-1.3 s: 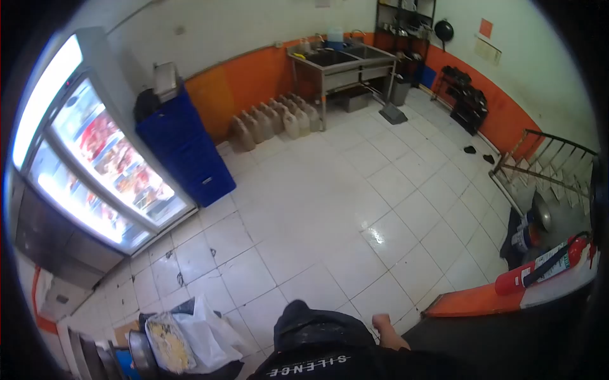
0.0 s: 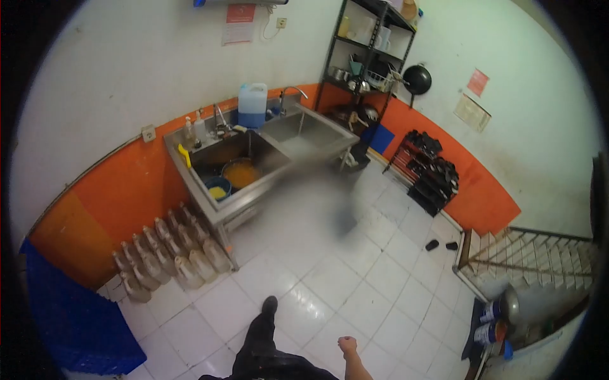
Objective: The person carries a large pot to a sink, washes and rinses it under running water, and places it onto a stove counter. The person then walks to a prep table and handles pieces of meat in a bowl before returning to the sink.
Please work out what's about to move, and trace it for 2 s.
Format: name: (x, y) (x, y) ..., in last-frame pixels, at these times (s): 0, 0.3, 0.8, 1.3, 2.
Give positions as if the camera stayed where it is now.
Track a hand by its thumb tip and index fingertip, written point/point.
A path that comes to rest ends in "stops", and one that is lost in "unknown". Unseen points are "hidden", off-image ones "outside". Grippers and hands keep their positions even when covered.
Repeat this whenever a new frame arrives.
small white crumpled wad: hidden hidden hidden (285, 170) (299, 138)
left hand: (214, 377)/(213, 378) (247, 230)/(241, 222) (276, 156)/(265, 156) stops
right hand: (340, 339)/(341, 340) (325, 243)/(325, 244) (294, 150)/(294, 150) (300, 166)/(301, 167) (305, 140)/(302, 140)

